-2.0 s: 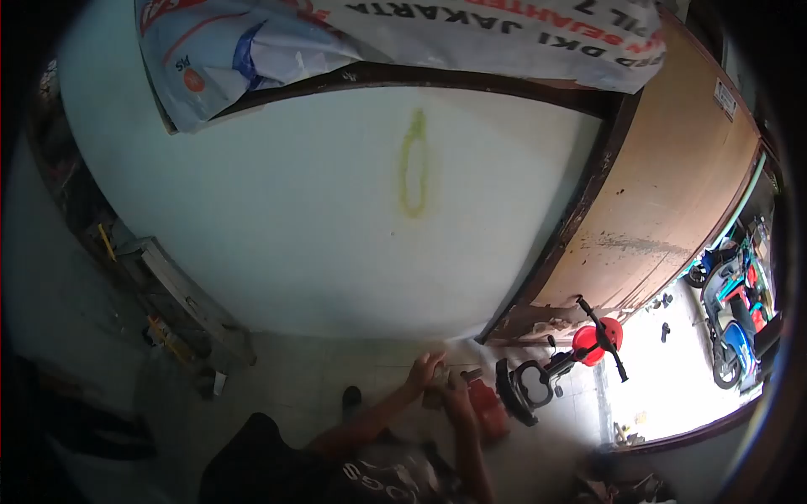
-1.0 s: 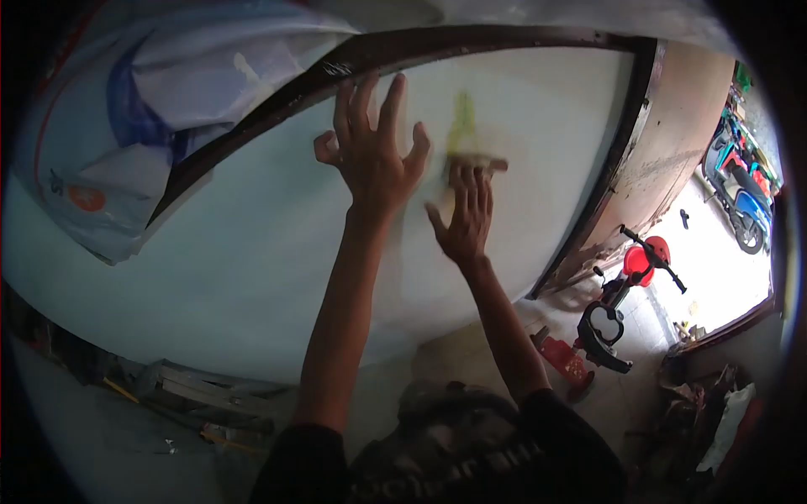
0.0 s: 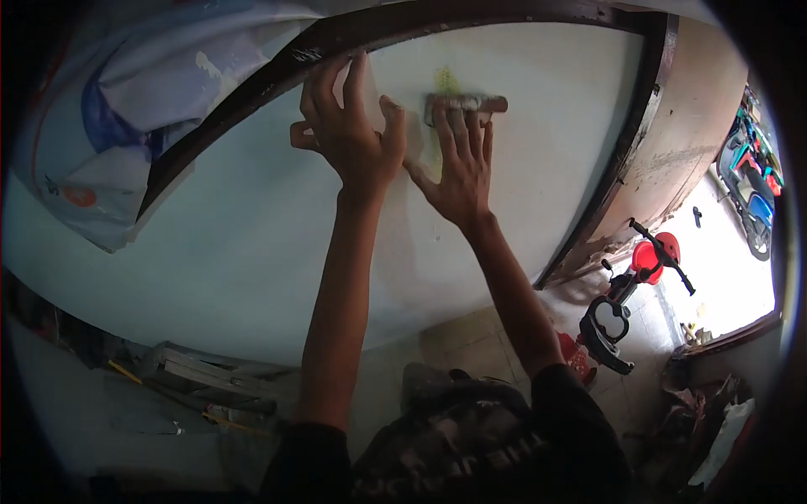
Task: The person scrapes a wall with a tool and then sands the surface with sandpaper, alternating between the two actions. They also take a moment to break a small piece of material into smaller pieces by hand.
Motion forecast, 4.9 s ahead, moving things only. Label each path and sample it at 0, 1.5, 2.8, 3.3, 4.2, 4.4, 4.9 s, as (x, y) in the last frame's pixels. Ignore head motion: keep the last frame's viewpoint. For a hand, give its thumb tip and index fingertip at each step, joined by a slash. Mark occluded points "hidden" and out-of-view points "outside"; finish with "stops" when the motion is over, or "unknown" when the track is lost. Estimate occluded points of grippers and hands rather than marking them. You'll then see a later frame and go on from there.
folded piece of worn brown sandpaper: (465, 107) (460, 183) (470, 96) (475, 175) (452, 78) (463, 208) (464, 145)
left hand: (388, 98)/(363, 50) (391, 100)/(352, 64) (387, 94)/(350, 74) (378, 102)/(345, 68) (375, 101)/(348, 71) (377, 102)/(348, 65) (384, 100)/(357, 76)
right hand: (408, 160)/(440, 104) (415, 216)/(438, 178) (420, 142)/(445, 94) (433, 211)/(455, 176) (408, 137)/(425, 83) (434, 239)/(446, 212) (437, 179)/(445, 153)

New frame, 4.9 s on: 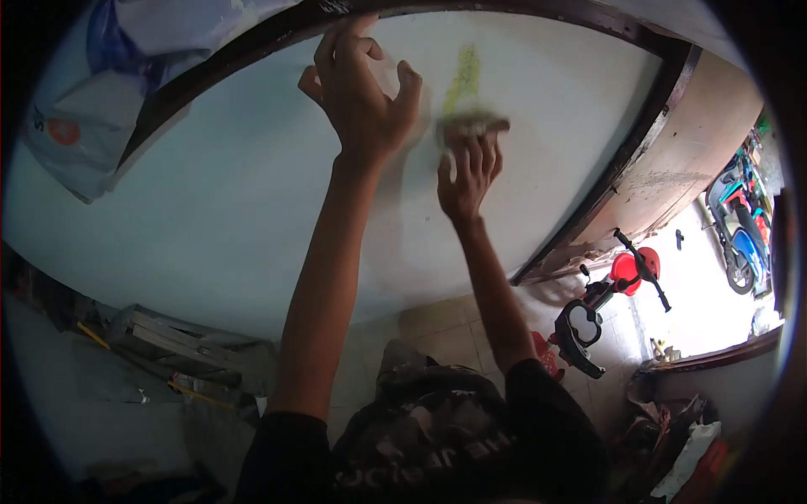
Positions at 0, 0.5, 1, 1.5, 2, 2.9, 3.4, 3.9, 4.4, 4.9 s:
folded piece of worn brown sandpaper: (472, 127) (456, 118) (500, 49) (475, 59) (476, 82) (467, 111) (455, 207) (498, 114) (487, 195) (472, 268)
left hand: (408, 63)/(387, 33) (414, 63)/(378, 22) (426, 60)/(382, 21) (422, 58)/(383, 33) (424, 53)/(387, 35) (410, 58)/(378, 20) (402, 59)/(379, 33) (394, 61)/(374, 32) (391, 70)/(368, 60) (395, 70)/(372, 56)
right hand: (438, 156)/(452, 132) (450, 134)/(459, 121) (484, 58)/(517, 44) (476, 63)/(492, 57) (478, 81)/(492, 85) (463, 106)/(472, 111) (456, 198)/(461, 205) (494, 118)/(504, 114) (507, 337)/(515, 333) (338, 75)/(348, 60)

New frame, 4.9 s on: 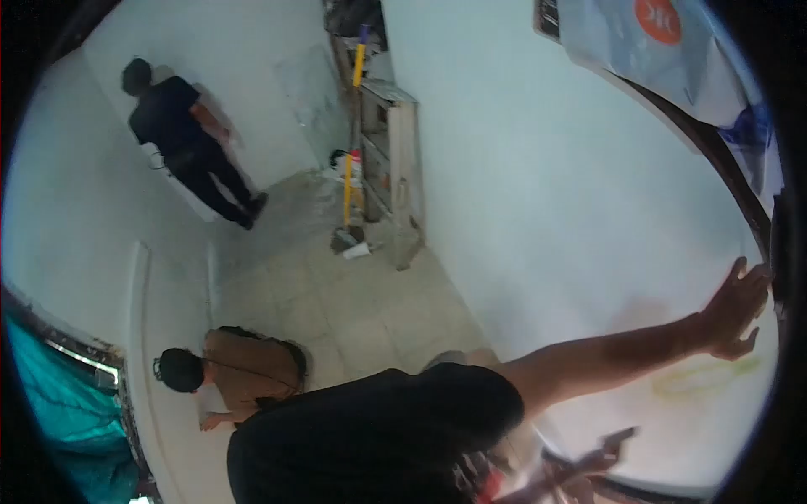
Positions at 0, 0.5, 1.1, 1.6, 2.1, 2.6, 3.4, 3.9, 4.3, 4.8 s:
folded piece of worn brown sandpaper: (617, 440) (679, 380) (722, 381) (730, 375) (733, 386) (731, 394) (752, 384) (717, 383) (723, 368) (740, 360)
left hand: (749, 330)/(756, 310) (747, 328)/(766, 282) unknown
right hand: (732, 269)/(741, 270) (673, 395)/(674, 394) (711, 375)/(720, 380) (710, 364)/(735, 375) (714, 359)/(740, 372) (708, 373)/(734, 387) (731, 383)/(743, 374) (716, 391)/(723, 389) (720, 371)/(730, 372) (730, 357)/(751, 356)

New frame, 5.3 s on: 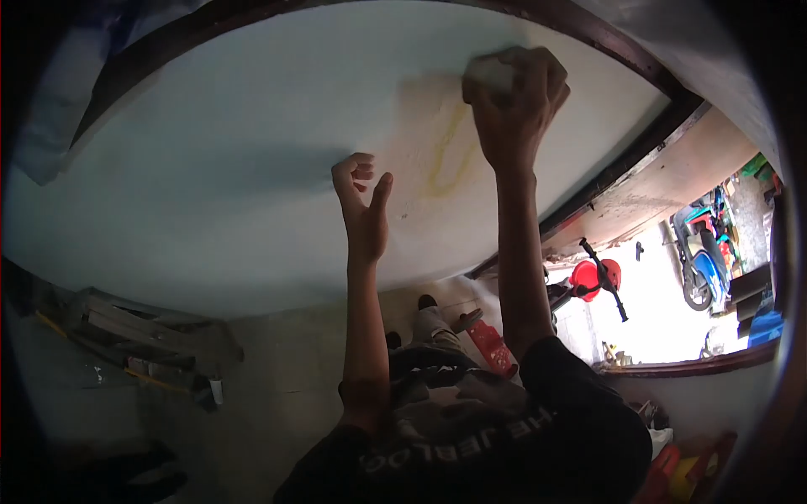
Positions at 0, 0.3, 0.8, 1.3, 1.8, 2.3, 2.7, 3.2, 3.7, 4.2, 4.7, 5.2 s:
folded piece of worn brown sandpaper: (498, 76) (454, 155) (468, 103) (506, 68) (525, 41) (522, 60) (440, 184) (481, 98) (504, 64) (440, 197) (467, 136) (525, 32)
right hand: (483, 80)/(512, 54) (428, 175)/(455, 137) (409, 144)/(471, 87) (479, 88)/(505, 57) (497, 61)/(519, 26) (497, 80)/(517, 47) (425, 198)/(425, 175) (459, 116)/(471, 85) (485, 76)/(501, 37) (431, 213)/(431, 194) (451, 151)/(463, 123) (495, 53)/(523, 21)

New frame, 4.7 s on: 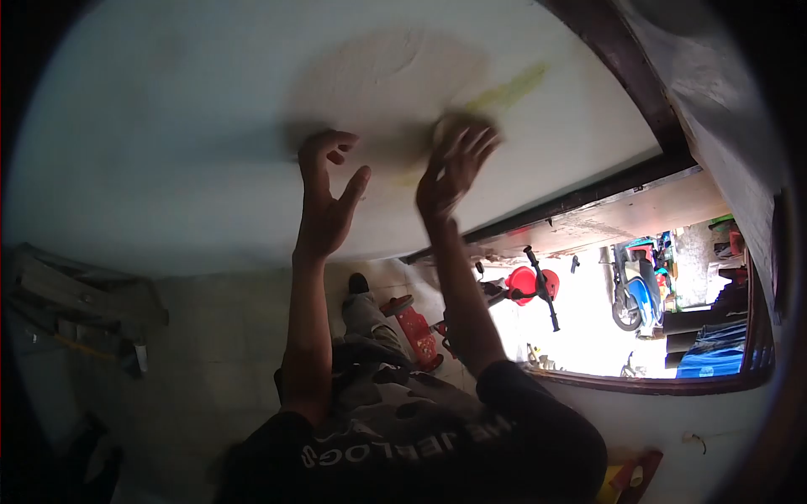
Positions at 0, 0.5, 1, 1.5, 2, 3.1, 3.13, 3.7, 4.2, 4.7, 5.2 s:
folded piece of worn brown sandpaper: (464, 132) (584, 57) (458, 149) (428, 172) (534, 86) (404, 182) (407, 184) (410, 192) (488, 124) (456, 182) (483, 165)
left hand: (369, 169)/(352, 137) (373, 166)/(355, 131) (370, 162)/(349, 133) (370, 162)/(351, 139) (365, 166)/(349, 147) (382, 173)/(379, 186) (392, 176)/(387, 187) (403, 176)/(393, 183) (491, 100)/(468, 101) (464, 162)/(463, 173) (491, 144)/(485, 148)
right hand: (441, 144)/(465, 118) (545, 64)/(585, 45) (399, 169)/(456, 136) (378, 190)/(422, 157) (449, 100)/(531, 75) (371, 219)/(395, 176) (374, 219)/(396, 177) (562, 139)/(573, 124) (594, 92)/(631, 82) stops

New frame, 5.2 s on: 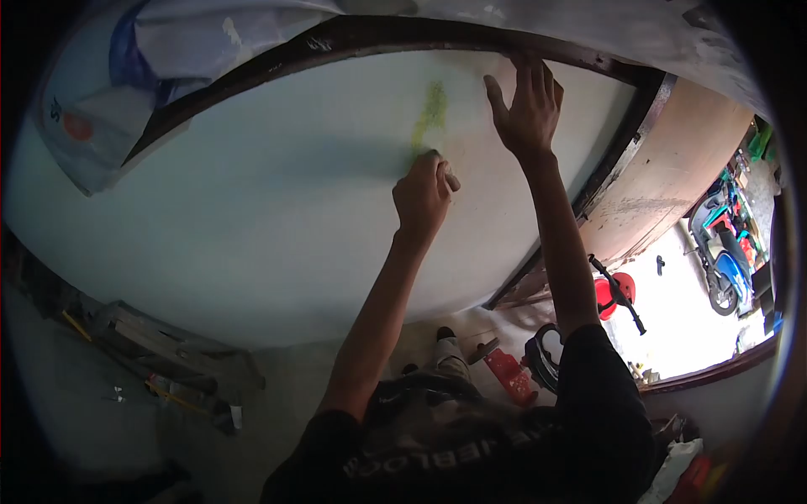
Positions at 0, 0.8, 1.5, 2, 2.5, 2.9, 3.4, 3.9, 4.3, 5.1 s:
folded piece of worn brown sandpaper: (446, 176) (451, 105) (443, 165) (441, 170) (431, 193) (417, 239) (374, 253) (415, 247) (425, 132) (423, 216)
left hand: (444, 158)/(445, 164) (439, 84)/(443, 97) (438, 143)/(440, 155) (437, 150)/(437, 162) (425, 175)/(427, 181) (407, 230)/(409, 233) (344, 245)/(368, 227) (397, 235)/(404, 225) (404, 225)/(415, 218) (419, 223)/(430, 232)
right hand: (487, 75)/(510, 48) (485, 72)/(513, 49) (482, 69)/(514, 48) (485, 66)/(515, 47) (484, 69)/(518, 48) (473, 68)/(508, 44) (474, 164)/(463, 152) (416, 228)/(411, 221) (414, 135)/(417, 131) (421, 228)/(418, 221)

